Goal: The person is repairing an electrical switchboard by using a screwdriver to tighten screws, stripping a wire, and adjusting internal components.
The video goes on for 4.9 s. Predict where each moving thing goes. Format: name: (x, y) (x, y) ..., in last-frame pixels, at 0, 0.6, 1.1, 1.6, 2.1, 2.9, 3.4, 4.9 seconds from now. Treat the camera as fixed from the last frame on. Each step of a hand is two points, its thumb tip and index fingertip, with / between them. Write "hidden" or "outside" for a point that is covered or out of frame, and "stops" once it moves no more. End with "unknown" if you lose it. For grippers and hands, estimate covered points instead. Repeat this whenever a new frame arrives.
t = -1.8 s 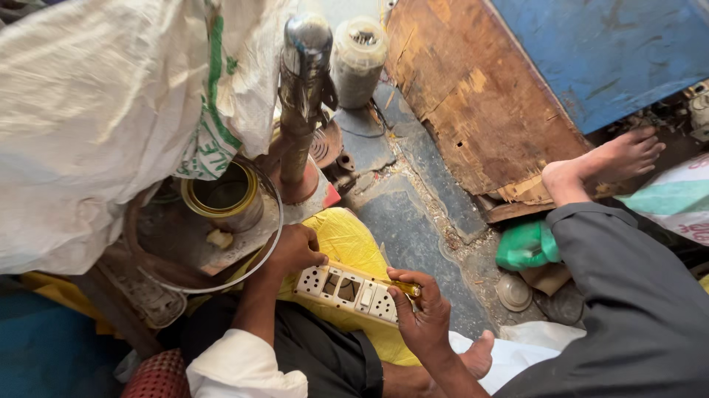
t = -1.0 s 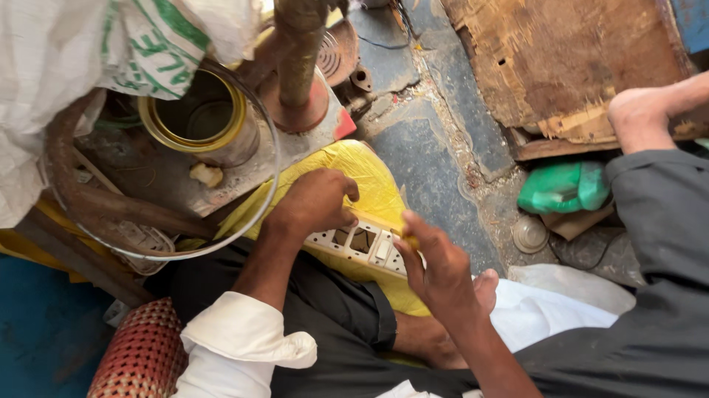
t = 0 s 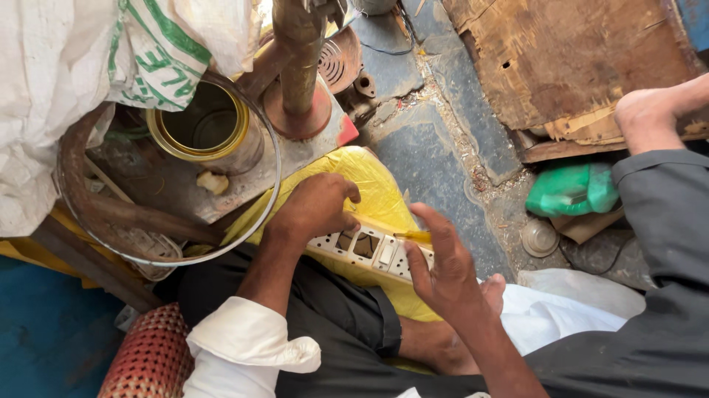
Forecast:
cream electrical switchboard: (373, 249) (373, 245) (383, 227) (379, 240) (377, 241) (372, 243) (366, 262) (369, 251)
yellow-handled screwdriver: (413, 235) (415, 231) (429, 265) (417, 276) (403, 283) hidden hidden hidden
left hand: (354, 229)/(356, 200) (351, 222)/(356, 198) (359, 203)/(364, 177) (357, 221)/(360, 192) (355, 223)/(359, 193) (352, 224)/(355, 204) (348, 249)/(357, 221) (348, 229)/(357, 213)
right hand: (409, 243)/(422, 208) (412, 239)/(422, 209) (416, 261)/(430, 236) (407, 280)/(418, 254) (389, 286)/(401, 266) (384, 293)/(371, 271) (375, 313)/(358, 298) (380, 297)/(375, 279)

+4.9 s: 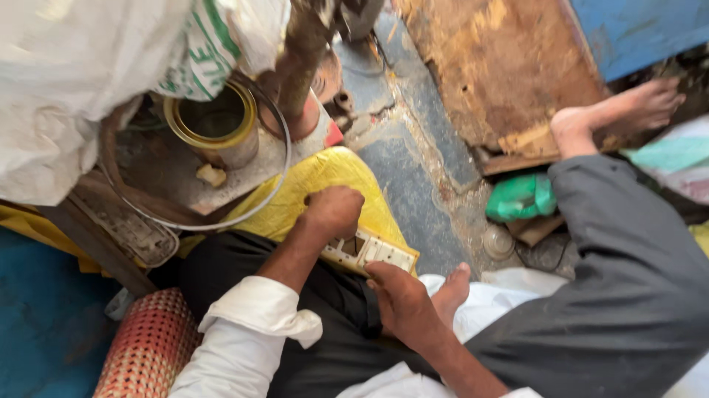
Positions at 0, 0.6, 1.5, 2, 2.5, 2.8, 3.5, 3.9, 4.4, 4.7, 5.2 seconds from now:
yellow-handled screwdriver: hidden hidden hidden (412, 255) (413, 254) (407, 254) (402, 252) (407, 250) (412, 248) (405, 245) (442, 261)
right hand: (374, 283)/(371, 266) (360, 296)/(359, 280) (372, 294)/(387, 295) (435, 250)/(426, 261) (431, 249)/(425, 259) (395, 263)/(402, 244) (407, 272)/(387, 252) (406, 272)/(401, 256) (404, 259)/(415, 231) (403, 259)/(411, 236) (432, 260)/(453, 238)

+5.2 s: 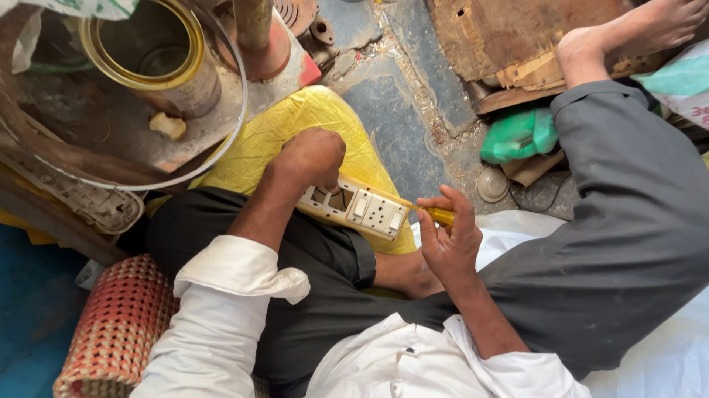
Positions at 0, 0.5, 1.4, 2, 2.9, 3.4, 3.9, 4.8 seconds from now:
yellow-handled screwdriver: (433, 212) (436, 216) (403, 208) (431, 221) (435, 223) (428, 220) (419, 209) (430, 201)
right hand: (422, 212)/(445, 187) (423, 216)/(445, 192) (398, 216)/(409, 198) (415, 219)/(419, 208) (425, 215)/(424, 197) (426, 225)/(421, 206) (412, 216)/(407, 193) (416, 201)/(433, 181)

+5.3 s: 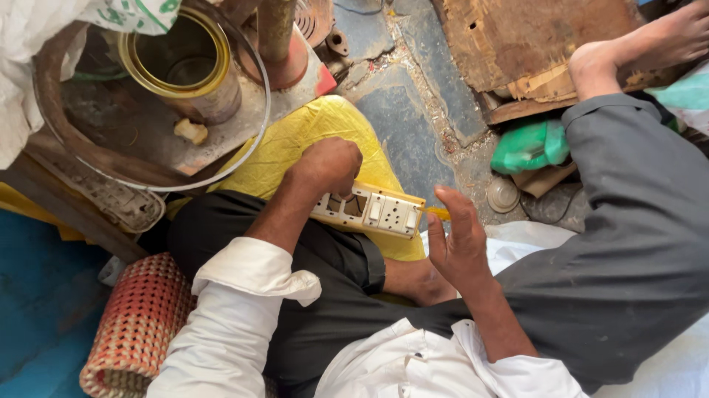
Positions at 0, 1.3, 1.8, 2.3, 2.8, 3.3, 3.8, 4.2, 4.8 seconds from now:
cream electrical switchboard: (363, 208) (352, 207) (349, 209) (350, 209) (349, 206) (347, 209) (384, 188) (392, 187) (387, 181)
yellow-handled screwdriver: (436, 212) hidden hidden hidden hidden hidden (425, 199) stops
left hand: (342, 197)/(349, 179) (296, 150)/(298, 152) (325, 142)/(326, 146) (320, 135)/(323, 134) (314, 112)/(311, 104) (312, 172)/(314, 159) (362, 154)/(368, 105) (377, 165)/(387, 100) (374, 161)/(385, 93)
right hand: (434, 218)/(443, 197) (389, 239)/(406, 191) (384, 244)/(402, 193) (384, 243)/(402, 193) (382, 238)/(407, 187) (354, 241)/(362, 184) (390, 227)/(408, 179) (402, 224)/(407, 183) (391, 220)/(408, 175)

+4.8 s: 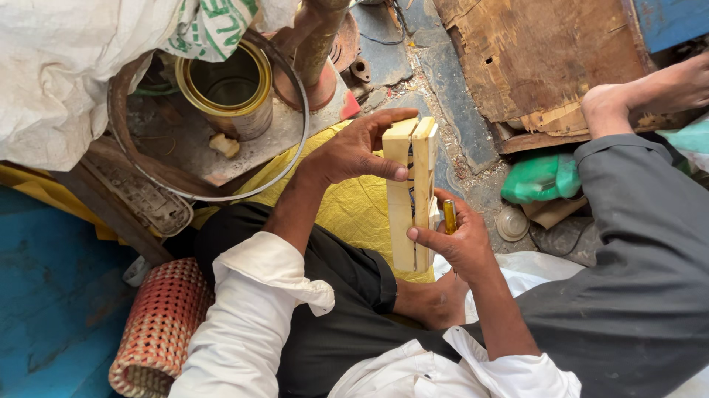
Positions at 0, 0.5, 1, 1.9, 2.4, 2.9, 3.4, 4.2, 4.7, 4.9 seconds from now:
cream electrical switchboard: (411, 196) (410, 204) (407, 205) (402, 214) (391, 221) (387, 222) (379, 222) (378, 218) (373, 216) (371, 217)
yellow-handled screwdriver: (449, 217) (445, 212) (456, 212) (442, 227) (437, 220) (415, 170) (380, 181) (356, 205) stops
left hand: (403, 176)/(416, 113) (406, 204)/(444, 132) (403, 190)/(435, 138) (388, 174)/(380, 169) (364, 188)/(342, 174) (355, 192)/(341, 167) stops
right hand: (411, 233)/(429, 191) (397, 221)/(432, 177) (426, 215)/(431, 179) (424, 247)/(417, 221) (417, 236)/(427, 218) (407, 178)/(418, 161) (374, 185)/(382, 171) (351, 211)/(351, 192) stops

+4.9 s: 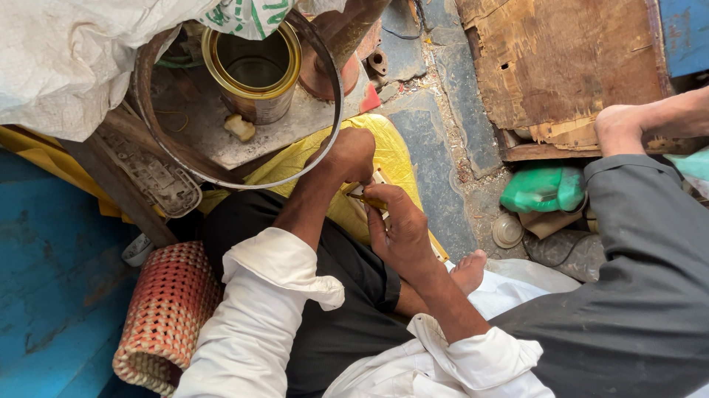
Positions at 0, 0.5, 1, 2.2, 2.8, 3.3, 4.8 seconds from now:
cream electrical switchboard: (388, 217) (405, 214) (416, 223) (416, 223) (409, 231) (400, 233) (394, 232)
yellow-handled screwdriver: (372, 200) (366, 198) (359, 197) hidden (359, 200) hidden (441, 230)
left hand: (365, 185)/(357, 163) (361, 182)/(352, 163) (358, 149)/(342, 136) (385, 138)/(378, 130) (369, 173)/(367, 162) (371, 161)/(368, 150) (374, 157)/(369, 145)
right hand: (368, 207)/(370, 189) (348, 210)/(345, 182) (352, 207)/(361, 181) (347, 193)/(355, 166) (350, 211)/(359, 180) (342, 232)/(334, 199) (430, 233)/(451, 213)

